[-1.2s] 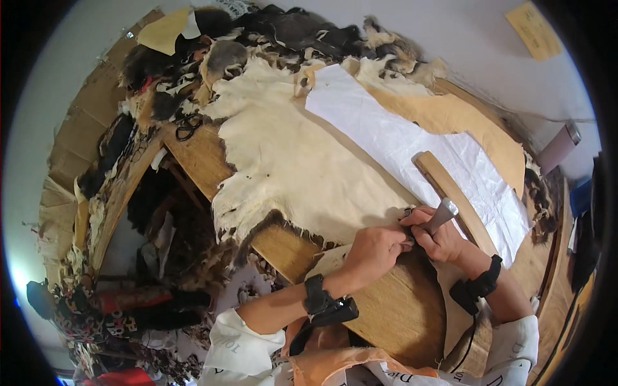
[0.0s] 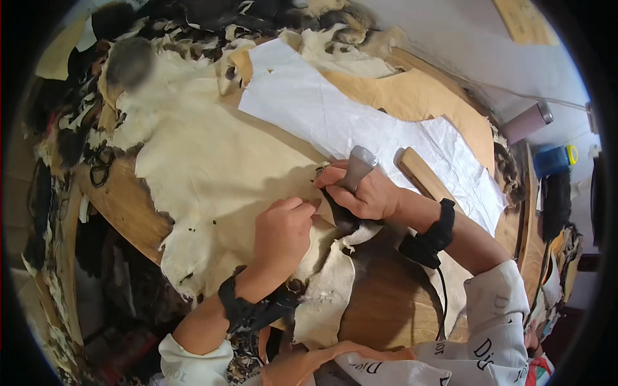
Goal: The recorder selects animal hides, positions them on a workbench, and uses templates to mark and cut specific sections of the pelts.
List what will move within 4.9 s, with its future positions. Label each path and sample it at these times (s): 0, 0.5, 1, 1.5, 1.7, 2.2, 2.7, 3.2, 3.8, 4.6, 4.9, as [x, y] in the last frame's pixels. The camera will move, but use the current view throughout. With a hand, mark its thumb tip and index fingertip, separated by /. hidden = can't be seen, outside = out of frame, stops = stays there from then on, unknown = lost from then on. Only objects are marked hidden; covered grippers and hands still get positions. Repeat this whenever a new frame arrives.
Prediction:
metal fur-cutting knife: [353, 176] [277, 122] [287, 127] [221, 96] [209, 91] [205, 92] [181, 91] [166, 85] [162, 88] [150, 92] [150, 85]
cream hide with dark fur underside: [227, 179] [205, 166] [203, 162] [171, 136] [194, 152] [199, 165] [165, 137] [132, 129] [127, 126] [117, 142] [113, 150]
left hand: [306, 219]/[312, 210] [276, 209]/[276, 188] [254, 168]/[249, 164] [204, 158]/[209, 137] [208, 158]/[214, 141] [189, 138]/[192, 126] [162, 131]/[165, 115] [132, 130]/[137, 108] [110, 134]/[114, 116] [88, 153]/[92, 134] [83, 167]/[86, 148]
right hand: [332, 191]/[322, 182] [263, 143]/[255, 137] [268, 145]/[257, 141] [209, 115]/[204, 113] [196, 111]/[193, 108] [195, 109]/[191, 107] [170, 108]/[166, 108] [153, 104]/[151, 105] [151, 105]/[148, 104] [139, 102]/[155, 107] [138, 98]/[158, 106]

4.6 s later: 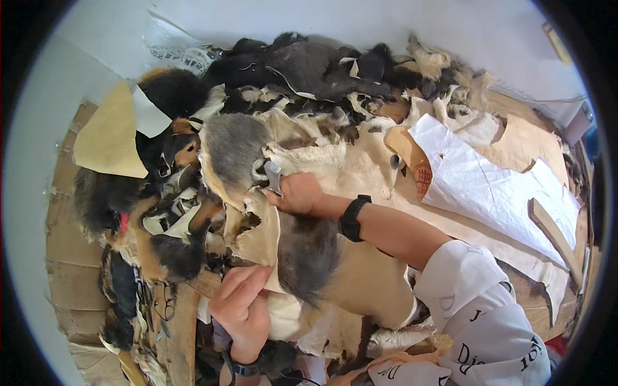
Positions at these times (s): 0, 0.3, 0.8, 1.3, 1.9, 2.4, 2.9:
metal fur-cutting knife: [274, 180] [271, 172] [272, 167] [304, 156] [293, 178] [293, 179] [301, 162]
cream hide with dark fur underside: [314, 270] [307, 279] [303, 294] [307, 312] [310, 298] [311, 293] [309, 299]
left hand: [259, 286]/[266, 266] [252, 301]/[260, 283] [255, 325]/[264, 306] [261, 328]/[275, 314] [266, 225]/[252, 206] [257, 211]/[251, 208] [246, 215]/[240, 210]
right hand: [266, 195]/[283, 196] [263, 190]/[286, 194] [260, 187]/[285, 193] [289, 162]/[287, 175] [278, 190]/[274, 191] [274, 190]/[272, 196] [287, 175]/[286, 177]

